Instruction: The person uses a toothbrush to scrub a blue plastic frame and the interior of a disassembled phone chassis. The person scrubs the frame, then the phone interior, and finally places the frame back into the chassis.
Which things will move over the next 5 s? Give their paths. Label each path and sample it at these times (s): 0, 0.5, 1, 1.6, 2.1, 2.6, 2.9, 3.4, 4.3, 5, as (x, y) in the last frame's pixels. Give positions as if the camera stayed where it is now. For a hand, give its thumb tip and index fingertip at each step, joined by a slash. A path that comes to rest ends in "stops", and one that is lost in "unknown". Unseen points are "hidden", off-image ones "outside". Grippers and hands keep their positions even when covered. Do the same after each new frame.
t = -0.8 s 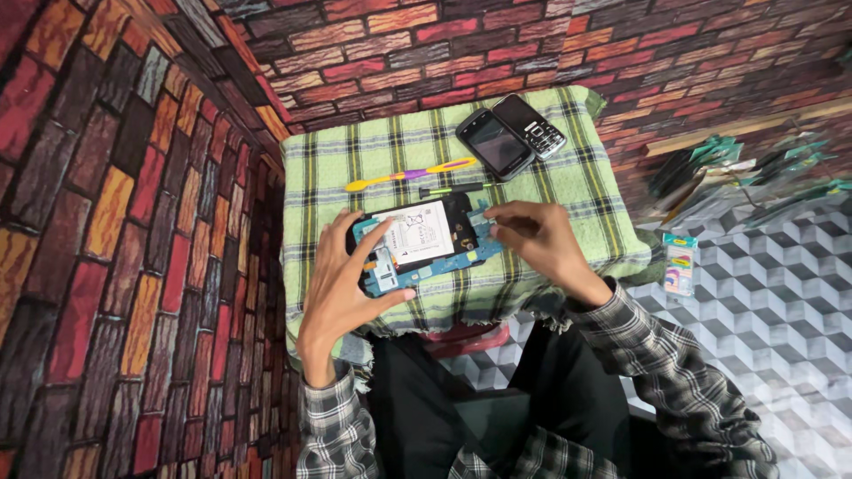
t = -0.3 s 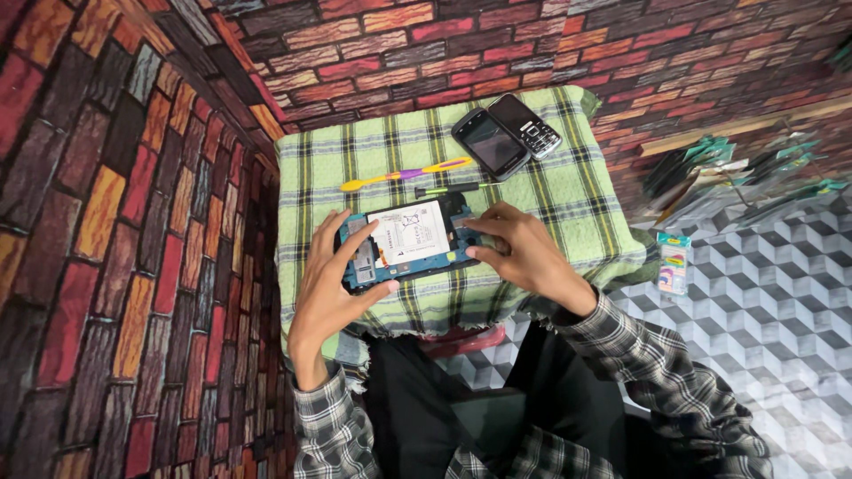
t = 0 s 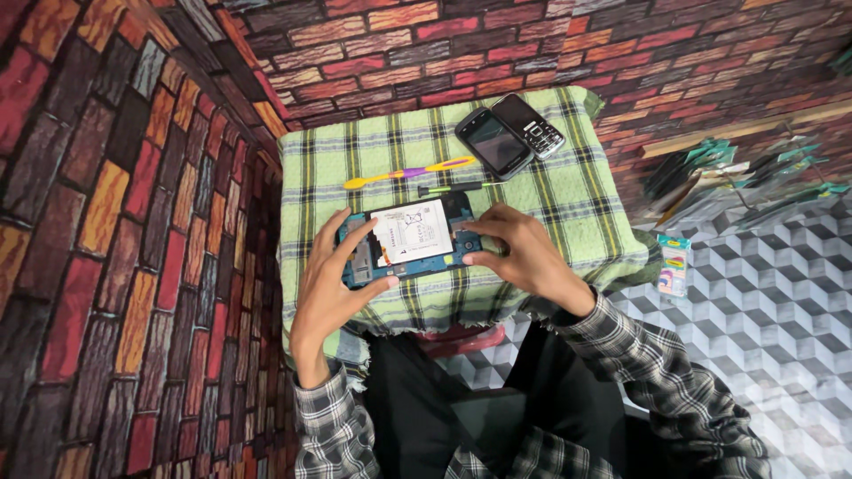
open phone chassis with white battery: (409, 238) (408, 237) (404, 237) (406, 238) (444, 232) (441, 241) (439, 244) (432, 240) stops
blue phone frame board: (445, 258) (444, 259) (442, 259) (441, 260) (481, 255) (480, 266) (477, 270) (471, 266) stops
left hand: (394, 283)/(373, 221) (396, 282)/(375, 227) (393, 276)/(355, 236) (381, 289)/(357, 239) (422, 280)/(396, 234) (422, 282)/(398, 230) (425, 294)/(401, 236) (420, 288)/(395, 233) (419, 279)/(394, 224) (423, 282)/(398, 226)
right hand: (466, 264)/(462, 225) (465, 268)/(465, 233) (468, 269)/(462, 230) (466, 268)/(462, 233) (505, 265)/(501, 228) (507, 282)/(512, 254) (507, 282)/(507, 253) (499, 279)/(486, 243) (483, 272)/(484, 235) (494, 260)/(492, 238)

